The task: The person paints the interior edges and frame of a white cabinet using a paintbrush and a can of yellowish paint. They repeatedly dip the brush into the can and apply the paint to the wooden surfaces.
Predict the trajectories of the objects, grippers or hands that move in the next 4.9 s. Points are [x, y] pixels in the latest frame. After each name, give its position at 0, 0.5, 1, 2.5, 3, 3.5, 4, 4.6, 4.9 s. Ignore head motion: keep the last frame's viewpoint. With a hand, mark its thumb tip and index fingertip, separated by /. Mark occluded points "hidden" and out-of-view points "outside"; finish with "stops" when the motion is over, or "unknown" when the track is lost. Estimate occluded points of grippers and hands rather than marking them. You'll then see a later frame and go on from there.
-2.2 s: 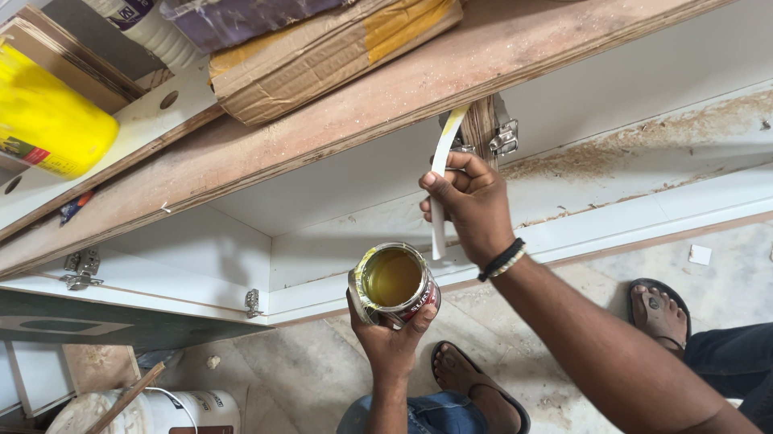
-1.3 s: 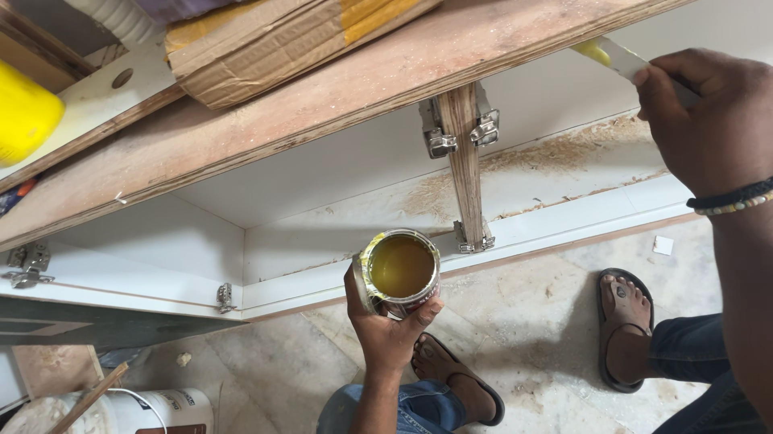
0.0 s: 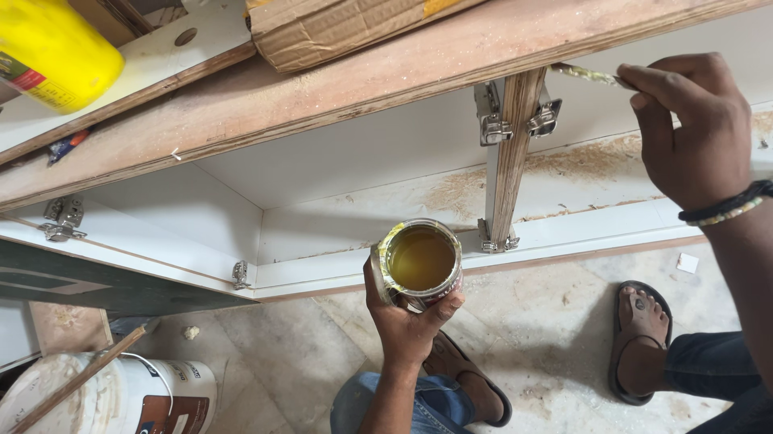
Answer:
open tin of yellowish liquid with lid: [420, 263] [430, 256] [437, 249] [440, 250] [414, 256] [425, 258] [446, 264] [528, 280] [544, 278]
flat laminate applicator strip: [616, 82] [614, 82] [578, 105] [572, 148] [503, 155] [590, 123] [559, 192] [583, 265] [596, 264]
left hand: [458, 296]/[401, 242] [468, 284]/[414, 237] [476, 277]/[423, 232] [478, 278]/[427, 234] [452, 284]/[399, 238] [465, 288]/[419, 241] [478, 304]/[419, 240] [548, 327]/[493, 252] [562, 325]/[506, 248]
right hand: [637, 91]/[632, 79] [613, 93]/[630, 61] [574, 118]/[577, 96] [580, 165]/[563, 154] [508, 142]/[488, 147] [593, 123]/[574, 123] [574, 192]/[559, 187] [610, 280]/[585, 256] [614, 283]/[587, 262]

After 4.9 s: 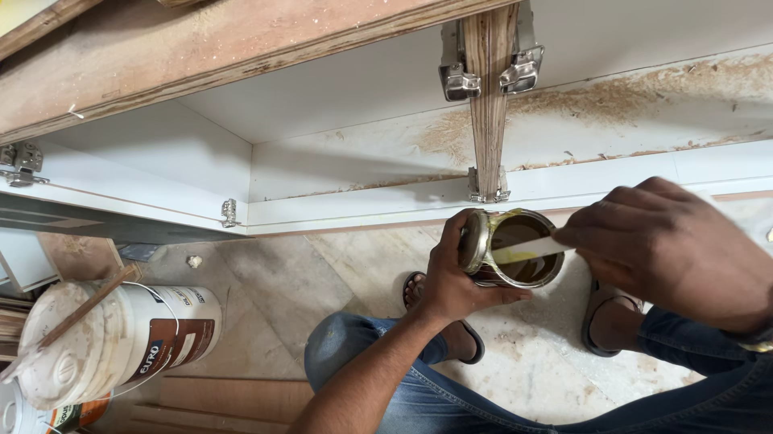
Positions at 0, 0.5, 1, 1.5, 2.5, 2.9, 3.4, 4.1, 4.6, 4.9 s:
open tin of yellowish liquid with lid: [515, 248] [503, 243] [491, 236] [490, 236] [420, 236] [432, 239] [443, 242] [454, 246] [447, 248] [442, 251]
flat laminate applicator strip: [572, 239] [578, 218] [575, 229] [570, 205] [501, 106] [482, 104] [579, 68] outside outside outside
left hand: [525, 299]/[481, 212] [516, 294]/[469, 208] [507, 286]/[457, 203] [505, 286]/[459, 205] [444, 284]/[386, 203] [454, 287]/[402, 204] [465, 292]/[412, 208] [475, 298]/[414, 210] [466, 302]/[408, 212] [460, 306]/[403, 214]
right hand: [587, 261]/[562, 236] [613, 224]/[592, 207] [589, 233]/[578, 206] [581, 227]/[562, 201] [509, 92]/[477, 115] [484, 72]/[459, 101] [576, 75]/[555, 95] [661, 8]/[666, 44] [627, 9]/[641, 42] [673, 4]/[677, 42]

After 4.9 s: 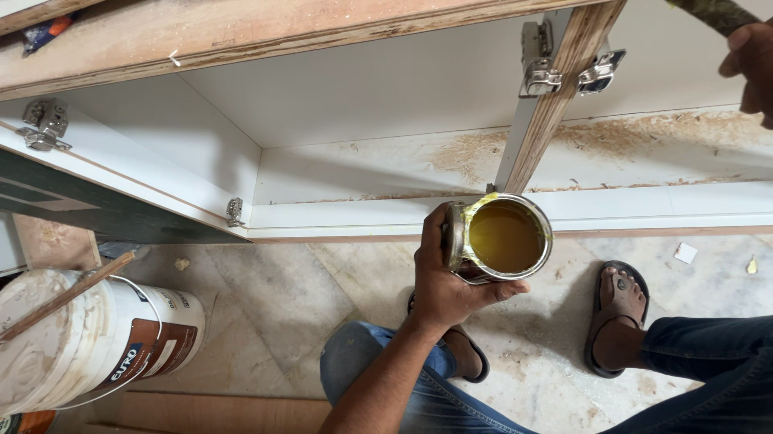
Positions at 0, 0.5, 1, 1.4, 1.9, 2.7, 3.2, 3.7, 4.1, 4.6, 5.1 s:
flat laminate applicator strip: [739, 24] [648, 33] [575, 55] [568, 101] [603, 73] [625, 78] [621, 57] [566, 53] [606, 54] [598, 77] [579, 63]
right hand: [714, 37]/[709, 72] [637, 37]/[642, 71] [576, 62]/[579, 92] [590, 82]/[553, 115] [600, 58]/[600, 85] [625, 66]/[618, 88] [622, 55]/[628, 75] [559, 50]/[570, 65] [606, 43]/[605, 63] [603, 84]/[605, 93] [586, 63]/[592, 73]

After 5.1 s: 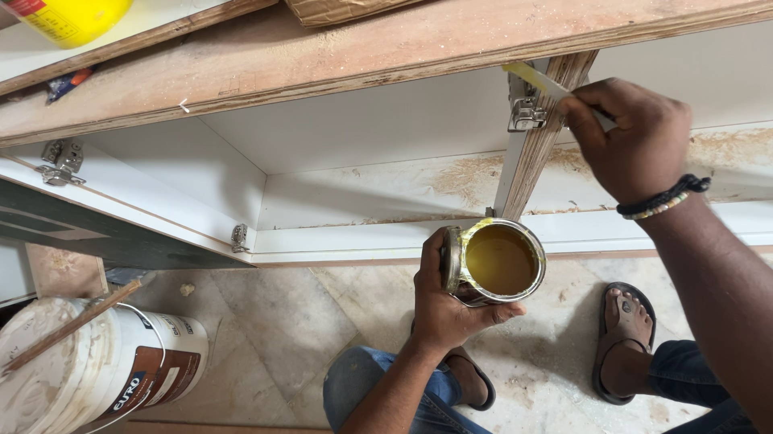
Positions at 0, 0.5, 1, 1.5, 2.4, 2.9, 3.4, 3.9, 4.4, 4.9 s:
open tin of yellowish liquid with lid: [498, 262] [476, 259] [395, 250] [420, 245] [427, 259] [419, 261] [388, 240] [396, 260] [359, 209] [311, 210]
flat laminate applicator strip: [565, 98] [536, 141] [482, 133] [540, 136] [518, 109] [472, 113] [482, 112] [434, 119] [492, 127] [419, 164]
left hand: [519, 313]/[461, 228] [501, 307]/[441, 223] [432, 294]/[379, 225] [447, 295]/[398, 217] [450, 321]/[392, 228] [437, 326]/[381, 232] [418, 276]/[362, 220] [441, 291]/[372, 236] [390, 246]/[335, 196] [336, 227]/[301, 195]
right hand: [572, 99]/[578, 107] [559, 127]/[524, 132] [485, 113]/[473, 119] [544, 120]/[537, 132] [523, 86]/[516, 112] [470, 89]/[469, 116] [496, 104]/[475, 92] [428, 119]/[428, 112] [488, 104]/[473, 108] [414, 154]/[407, 159]

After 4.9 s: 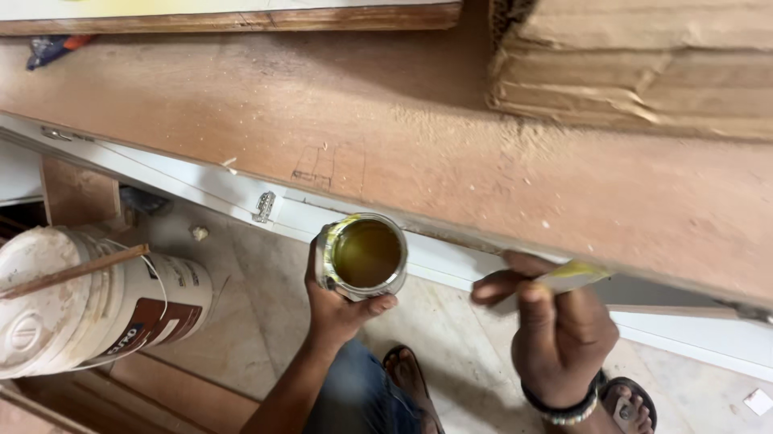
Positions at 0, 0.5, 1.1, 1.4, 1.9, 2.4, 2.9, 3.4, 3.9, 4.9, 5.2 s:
open tin of yellowish liquid with lid: [364, 257] [383, 343] [405, 386] [429, 377] [439, 383] [433, 367] [432, 371] [427, 363] [423, 362] [397, 374] [378, 364]
flat laminate applicator strip: [543, 286] [539, 316] [553, 345] [537, 403] [495, 404] [505, 376] [495, 376] [521, 364] [525, 359] [600, 314] [586, 274]
left hand: [392, 297]/[354, 227] [387, 405]/[376, 304] outside/[380, 329] outside/[404, 329] [443, 430]/[415, 332] [438, 418]/[404, 322] [439, 424]/[406, 327] [433, 420]/[403, 325] [428, 419]/[398, 322] [404, 430]/[380, 330] [383, 422]/[372, 323]
right hand: [546, 277]/[522, 262] [522, 344]/[519, 324] [561, 378]/[559, 333] [555, 421]/[546, 383] [517, 432]/[486, 392] [520, 397]/[499, 376] [502, 392]/[491, 375] [536, 375]/[522, 353] [519, 376]/[525, 358] [641, 305]/[567, 268] [643, 265]/[578, 238]

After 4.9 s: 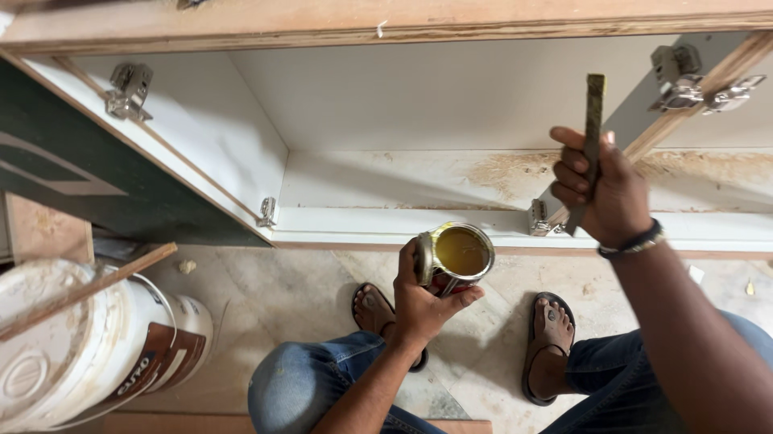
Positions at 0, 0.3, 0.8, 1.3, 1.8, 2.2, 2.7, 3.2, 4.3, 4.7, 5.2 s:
open tin of yellowish liquid with lid: [458, 258] [443, 251] [441, 253] [456, 239] [446, 252] [456, 251] [459, 254] [474, 259] [465, 261] [464, 261] [450, 261]
flat laminate applicator strip: [589, 153] [576, 121] [539, 102] [574, 108] [549, 106] [569, 107] [557, 109] [640, 112] [600, 111] [564, 106] [521, 104]
left hand: [479, 291]/[431, 237] [464, 282]/[424, 231] [471, 281]/[429, 238] [488, 270]/[444, 225] [476, 280]/[431, 237] [486, 281]/[444, 235] [488, 281]/[443, 234] [496, 296]/[456, 241] [490, 298]/[448, 241] [487, 297]/[446, 240] [474, 299]/[433, 241]
right hand: [613, 131]/[559, 135] [607, 98]/[565, 96] [558, 84]/[531, 100] [590, 96]/[564, 106] [558, 93]/[537, 101] [580, 97]/[557, 109] [560, 107]/[541, 115] [683, 97]/[636, 105] [649, 80]/[607, 98] [603, 76]/[563, 95] [550, 72]/[516, 93]

